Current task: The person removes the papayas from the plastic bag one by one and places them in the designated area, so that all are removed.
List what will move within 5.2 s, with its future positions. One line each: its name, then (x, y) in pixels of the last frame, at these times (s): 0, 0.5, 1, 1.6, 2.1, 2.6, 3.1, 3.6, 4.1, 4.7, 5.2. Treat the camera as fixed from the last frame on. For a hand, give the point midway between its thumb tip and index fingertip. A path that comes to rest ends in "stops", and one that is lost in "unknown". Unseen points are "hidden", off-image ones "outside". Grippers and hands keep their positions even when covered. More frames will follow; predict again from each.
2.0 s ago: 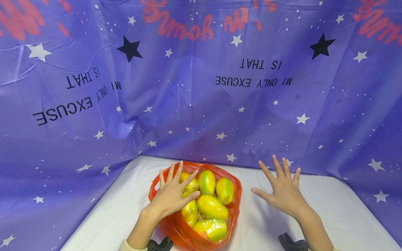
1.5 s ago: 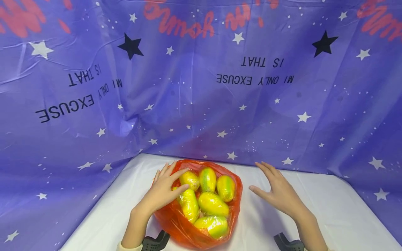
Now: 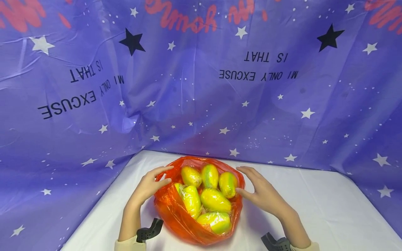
plastic-wrapped yellow papaya: (215, 201) (215, 201) (215, 201) (215, 201) (215, 201) (215, 201) (213, 199) (213, 199) (214, 198) (224, 190) (232, 186)
right hand: (235, 180) (229, 183) (221, 188) (216, 193) (213, 197) (210, 198) (211, 199) (209, 200) (212, 194) (222, 188) (229, 182)

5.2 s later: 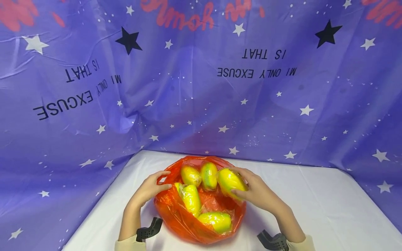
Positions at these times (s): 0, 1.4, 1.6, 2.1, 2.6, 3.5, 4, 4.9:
plastic-wrapped yellow papaya: (232, 185) (255, 181) (257, 185) (259, 184) (260, 186) (261, 189) (260, 190) (261, 193)
right hand: (229, 180) (258, 178) (260, 181) (261, 178) (260, 178) (261, 182) stops

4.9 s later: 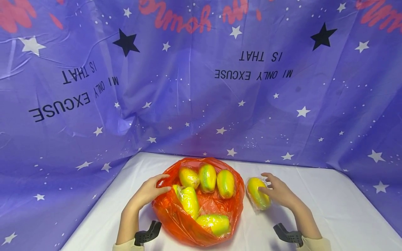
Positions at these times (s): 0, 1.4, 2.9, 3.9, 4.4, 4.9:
right hand: (260, 183) (231, 181) (201, 194) (191, 197) (188, 196) (186, 198)

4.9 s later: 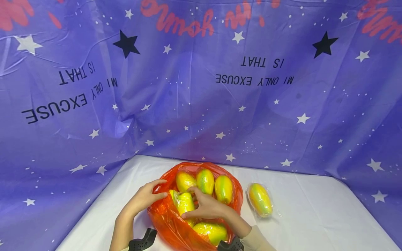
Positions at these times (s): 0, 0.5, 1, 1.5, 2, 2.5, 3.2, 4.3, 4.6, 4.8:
plastic-wrapped yellow papaya: (186, 208) (186, 207) (186, 206) (188, 204) (191, 201) (197, 198) (208, 194) (231, 193) (237, 191) (242, 189)
right hand: (183, 204) (183, 202) (185, 199) (187, 195) (191, 191) (197, 189) (209, 186) (233, 186) (241, 183) (246, 182)

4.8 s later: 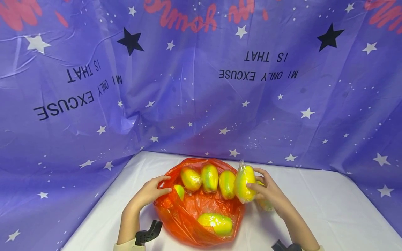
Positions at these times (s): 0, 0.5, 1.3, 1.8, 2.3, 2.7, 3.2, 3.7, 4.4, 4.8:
plastic-wrapped yellow papaya: (246, 184) (251, 182) (262, 179) (275, 178) (286, 185) (290, 189) (288, 195) (287, 197) stops
right hand: (250, 177) (256, 174) (268, 172) (281, 172) (290, 180) (294, 183) (291, 189) stops

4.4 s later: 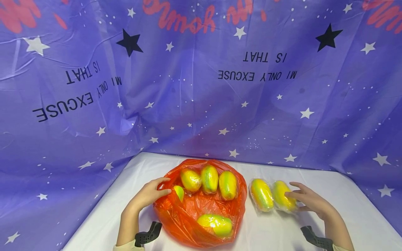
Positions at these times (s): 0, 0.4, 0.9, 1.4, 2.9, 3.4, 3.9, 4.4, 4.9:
right hand: (289, 189) (291, 188) (294, 183) (286, 179) (227, 194) (212, 206) (209, 215) stops

